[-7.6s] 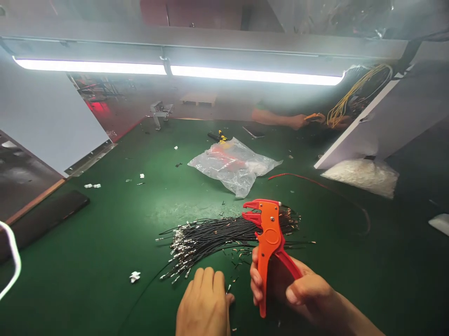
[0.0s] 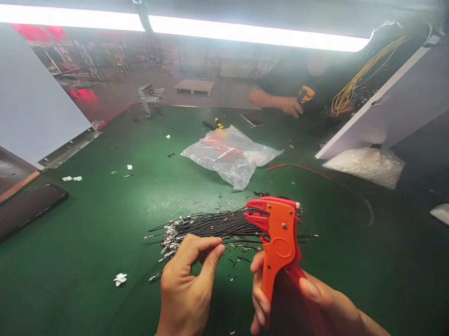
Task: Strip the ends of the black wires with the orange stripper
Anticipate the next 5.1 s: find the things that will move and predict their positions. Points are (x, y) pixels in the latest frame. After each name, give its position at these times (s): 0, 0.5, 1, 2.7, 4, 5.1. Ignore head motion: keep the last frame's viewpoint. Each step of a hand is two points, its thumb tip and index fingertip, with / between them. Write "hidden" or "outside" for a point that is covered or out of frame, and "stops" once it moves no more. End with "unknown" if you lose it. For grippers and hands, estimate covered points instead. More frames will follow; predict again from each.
orange wire stripper: (281, 245) (304, 243) (279, 238) (268, 274) stops
single black wire: (229, 243) (229, 238) (215, 234) (219, 246) (222, 253) (218, 251)
left hand: (220, 248)/(222, 246) (214, 227)/(210, 228) (206, 224)/(207, 237) (216, 240)/(208, 267) (219, 243)/(210, 273) (215, 235)/(215, 267)
right hand: (302, 284)/(256, 274) (329, 311)/(263, 248) (308, 287)/(258, 272) outside/(266, 315) (288, 323)/(267, 319) (291, 333)/(269, 314)

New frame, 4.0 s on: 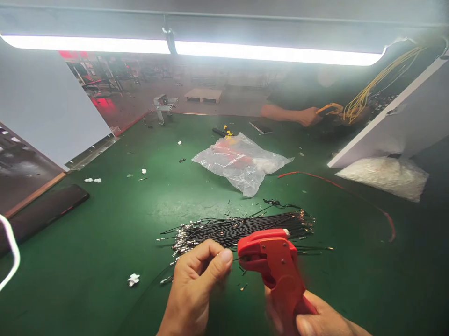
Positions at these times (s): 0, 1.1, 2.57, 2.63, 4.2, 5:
left hand: (233, 248)/(223, 278) (229, 240)/(228, 273) (237, 246)/(229, 283) (238, 247)/(229, 284) (238, 249)/(231, 273) (240, 254)/(232, 277)
right hand: outside/(281, 333) outside/(282, 327) (298, 331)/(255, 311) (297, 334)/(253, 308) (303, 327)/(266, 329) (297, 329)/outside

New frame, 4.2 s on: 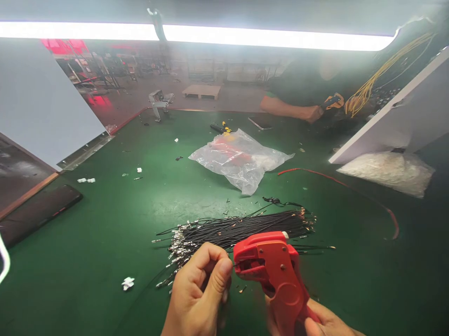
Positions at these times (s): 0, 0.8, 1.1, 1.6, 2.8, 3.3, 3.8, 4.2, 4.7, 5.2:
orange wire stripper: (285, 286) (283, 287) (287, 288) (293, 289) hidden (298, 308) (299, 315) (301, 319) (297, 300) (311, 267)
single black wire: (234, 264) (233, 268) (235, 267) (234, 274) (238, 267) (240, 274) (240, 283) (239, 293) (239, 278) (233, 253)
left hand: (235, 255)/(228, 278) (236, 260)/(229, 282) (237, 258)/(229, 282) (231, 265)/(226, 290) (240, 251)/(223, 284) (243, 265)/(223, 294) (240, 270)/(218, 300) (245, 277)/(213, 306) (245, 263)/(222, 289) (230, 242)/(223, 257)
right hand: outside/(265, 335) outside unknown

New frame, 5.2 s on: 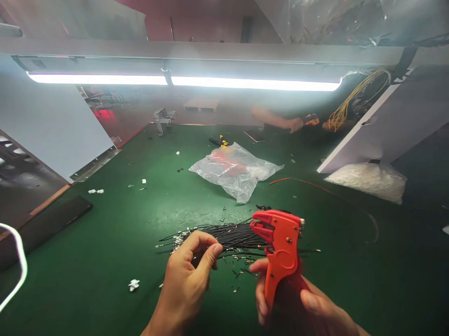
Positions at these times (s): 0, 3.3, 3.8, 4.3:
orange wire stripper: (283, 258) (217, 317) stops
left hand: (223, 241)/(218, 254) (220, 254)/(218, 262) stops

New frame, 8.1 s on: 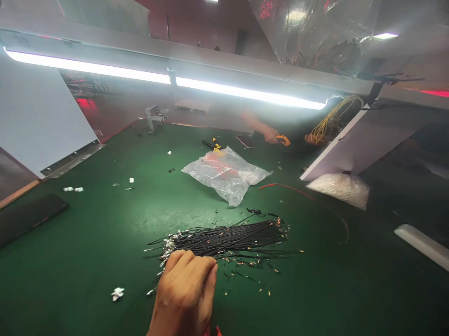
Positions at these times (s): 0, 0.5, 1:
orange wire stripper: (213, 331) (213, 331) (228, 324)
single black wire: (219, 261) (217, 256) (207, 254)
left hand: (209, 264)/(218, 271) (208, 267)/(214, 260) (198, 261)/(204, 258)

